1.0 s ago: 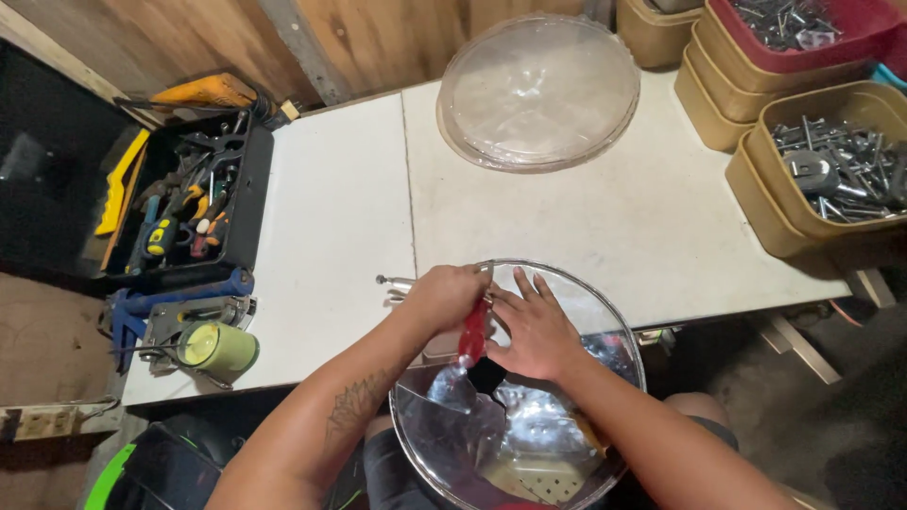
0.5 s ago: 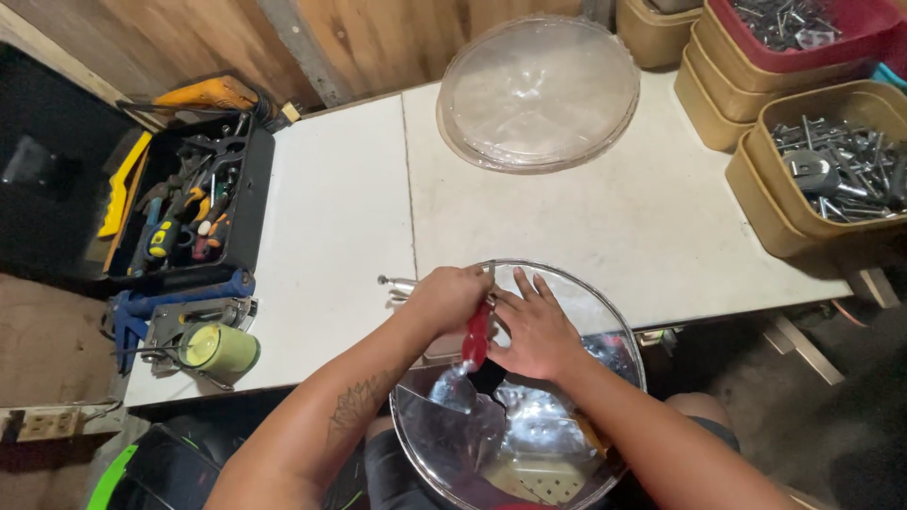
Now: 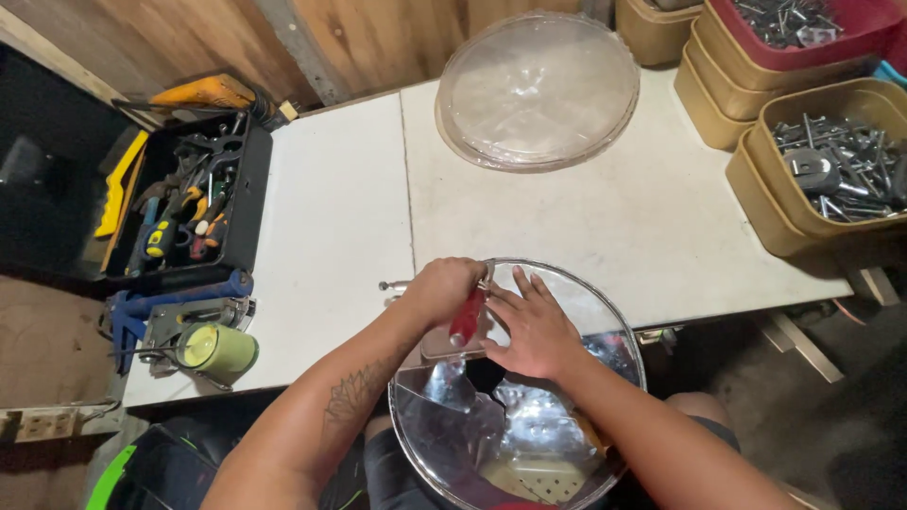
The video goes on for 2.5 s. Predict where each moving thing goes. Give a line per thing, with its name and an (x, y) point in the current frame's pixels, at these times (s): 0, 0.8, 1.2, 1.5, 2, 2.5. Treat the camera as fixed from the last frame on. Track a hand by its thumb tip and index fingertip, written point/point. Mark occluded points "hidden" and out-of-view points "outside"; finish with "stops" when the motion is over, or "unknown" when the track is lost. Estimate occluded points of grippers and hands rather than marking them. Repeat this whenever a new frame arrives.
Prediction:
red-handled screwdriver with locking pliers: (469, 309) (471, 321) (473, 307) (473, 301) (478, 321) (416, 296)
left hand: (479, 290)/(474, 292) (483, 301)/(481, 296) (485, 301)/(479, 291) (483, 299)/(479, 290) (485, 307)/(485, 296) (432, 272)/(439, 255)

